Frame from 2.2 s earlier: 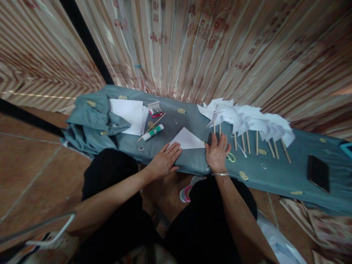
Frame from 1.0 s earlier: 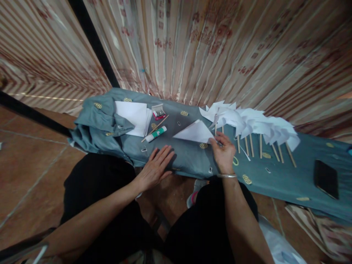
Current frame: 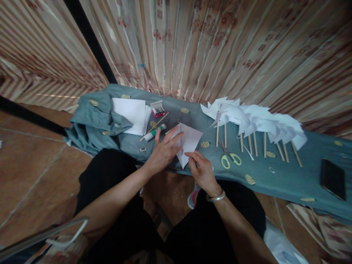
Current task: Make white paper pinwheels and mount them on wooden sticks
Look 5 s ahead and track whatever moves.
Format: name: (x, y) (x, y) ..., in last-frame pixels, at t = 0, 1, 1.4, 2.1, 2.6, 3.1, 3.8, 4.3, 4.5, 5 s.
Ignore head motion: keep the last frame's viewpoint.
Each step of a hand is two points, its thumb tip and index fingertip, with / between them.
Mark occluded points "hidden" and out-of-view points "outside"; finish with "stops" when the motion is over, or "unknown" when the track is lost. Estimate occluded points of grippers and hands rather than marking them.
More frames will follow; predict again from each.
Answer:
white square paper sheet: (188, 143) (183, 149) stops
left hand: (178, 150)/(181, 151) (175, 156)/(175, 157) (172, 154)/(174, 145) (183, 172)/(187, 156) (184, 171)/(187, 154) (183, 173)/(186, 155) (167, 171)/(174, 155) (156, 172)/(164, 157) stops
right hand: (191, 159)/(183, 154) (200, 157)/(198, 159) (197, 153)/(197, 156) (196, 150)/(197, 154) (196, 149)/(197, 153) (194, 149)/(195, 150) (198, 155)/(202, 146) (208, 157)/(205, 150) (210, 155)/(205, 151) (199, 156)/(201, 155)

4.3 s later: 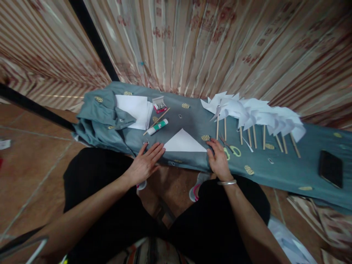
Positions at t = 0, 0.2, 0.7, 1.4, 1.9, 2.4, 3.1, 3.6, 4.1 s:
white square paper sheet: (183, 142) (183, 142) (183, 141) (197, 127) (186, 129) (191, 133) (187, 145) (189, 127) (197, 111)
left hand: (159, 164)/(166, 149) (159, 165)/(165, 149) (158, 165)/(166, 149) (165, 159)/(168, 142) (159, 120)/(169, 124) (168, 128)/(172, 132) (173, 137)/(175, 135) (172, 124)/(172, 122) (185, 111)/(181, 110)
right hand: (208, 148)/(205, 142) (209, 147)/(205, 143) (200, 148)/(201, 147) (213, 138)/(213, 140) (201, 144)/(201, 146) (208, 152)/(208, 153) (209, 157)/(208, 154) (225, 152)/(228, 146) (226, 154)/(226, 149)

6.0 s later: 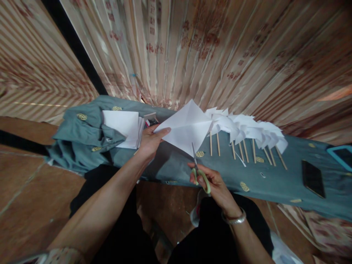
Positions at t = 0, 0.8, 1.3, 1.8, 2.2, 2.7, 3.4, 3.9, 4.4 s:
white square paper sheet: (188, 128) (187, 128) (189, 131) (189, 131) (192, 134) (192, 134) stops
left hand: (174, 129)/(170, 127) (173, 128)/(169, 126) (176, 131)/(172, 128) (176, 131)/(173, 128) (177, 134)/(174, 132) (177, 135)/(173, 133) (179, 137)/(176, 134) stops
right hand: (196, 176)/(187, 165) (193, 177)/(188, 166) (193, 176)/(188, 166) (193, 177)/(189, 167) (194, 176)/(188, 166) (194, 176)/(190, 167) (194, 174)/(191, 173) (194, 175)/(193, 174) (194, 175)/(193, 176)

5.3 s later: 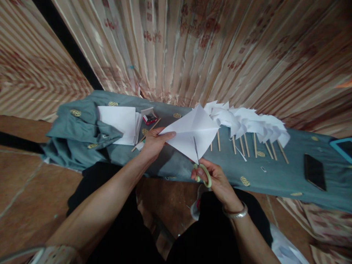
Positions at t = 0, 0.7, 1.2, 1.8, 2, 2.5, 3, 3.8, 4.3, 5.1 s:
white square paper sheet: (193, 132) (193, 133) (193, 133) (194, 133) (193, 133) (193, 132) (183, 122) (195, 153) (194, 157) (192, 151)
green-handled scissors: (199, 164) (198, 163) (198, 163) (199, 163) (200, 164) (198, 163) (207, 166) (235, 150) (222, 154) (221, 150)
left hand: (178, 134)/(174, 132) (179, 134)/(175, 133) (178, 134)/(175, 132) (179, 134)/(176, 132) (178, 134)/(176, 132) (179, 133)/(175, 131) (170, 126)/(167, 123) (183, 149)/(181, 145) (186, 149)/(181, 145) (187, 143)/(184, 141)
right hand: (195, 171)/(195, 175) (194, 170)/(194, 176) (194, 169)/(194, 178) (193, 170)/(193, 174) (194, 170)/(190, 170) (196, 168)/(192, 176) (209, 175)/(198, 171) (220, 156)/(226, 148) (210, 161)/(214, 151) (208, 156)/(213, 147)

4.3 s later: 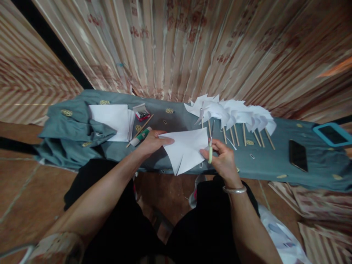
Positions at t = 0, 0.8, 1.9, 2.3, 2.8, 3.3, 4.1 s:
white square paper sheet: (185, 148) (183, 143) (172, 122) (172, 123) stops
green-handled scissors: (211, 144) (210, 140) (177, 151) stops
left hand: (176, 141)/(173, 138) (177, 135)/(175, 134) (162, 119)/(162, 120) (163, 119)/(162, 120) (166, 120)/(163, 120) stops
right hand: (200, 151)/(204, 142) (198, 146)/(202, 138) (175, 155)/(169, 159) (174, 154)/(169, 159) (174, 152)/(171, 162) (172, 153)/(169, 158) (171, 152)/(169, 158)

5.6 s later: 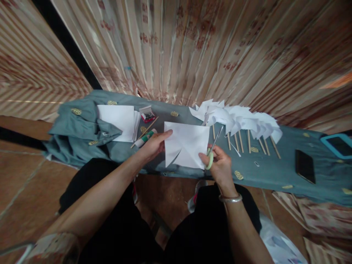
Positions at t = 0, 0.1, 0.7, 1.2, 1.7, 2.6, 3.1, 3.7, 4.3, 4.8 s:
white square paper sheet: (186, 144) (195, 139) (181, 133) (170, 119) (170, 118) (173, 121) stops
green-handled scissors: (212, 148) (214, 146) (200, 141) (189, 151) (183, 161) stops
left hand: (173, 132)/(177, 136) (171, 128)/(180, 136) (182, 144)/(180, 140) (173, 130)/(167, 125) (175, 130)/(169, 126) (176, 135)/(170, 129) stops
right hand: (198, 154)/(203, 149) (199, 149)/(206, 145) (187, 146)/(192, 144) (180, 156)/(179, 152) (178, 170)/(174, 166) stops

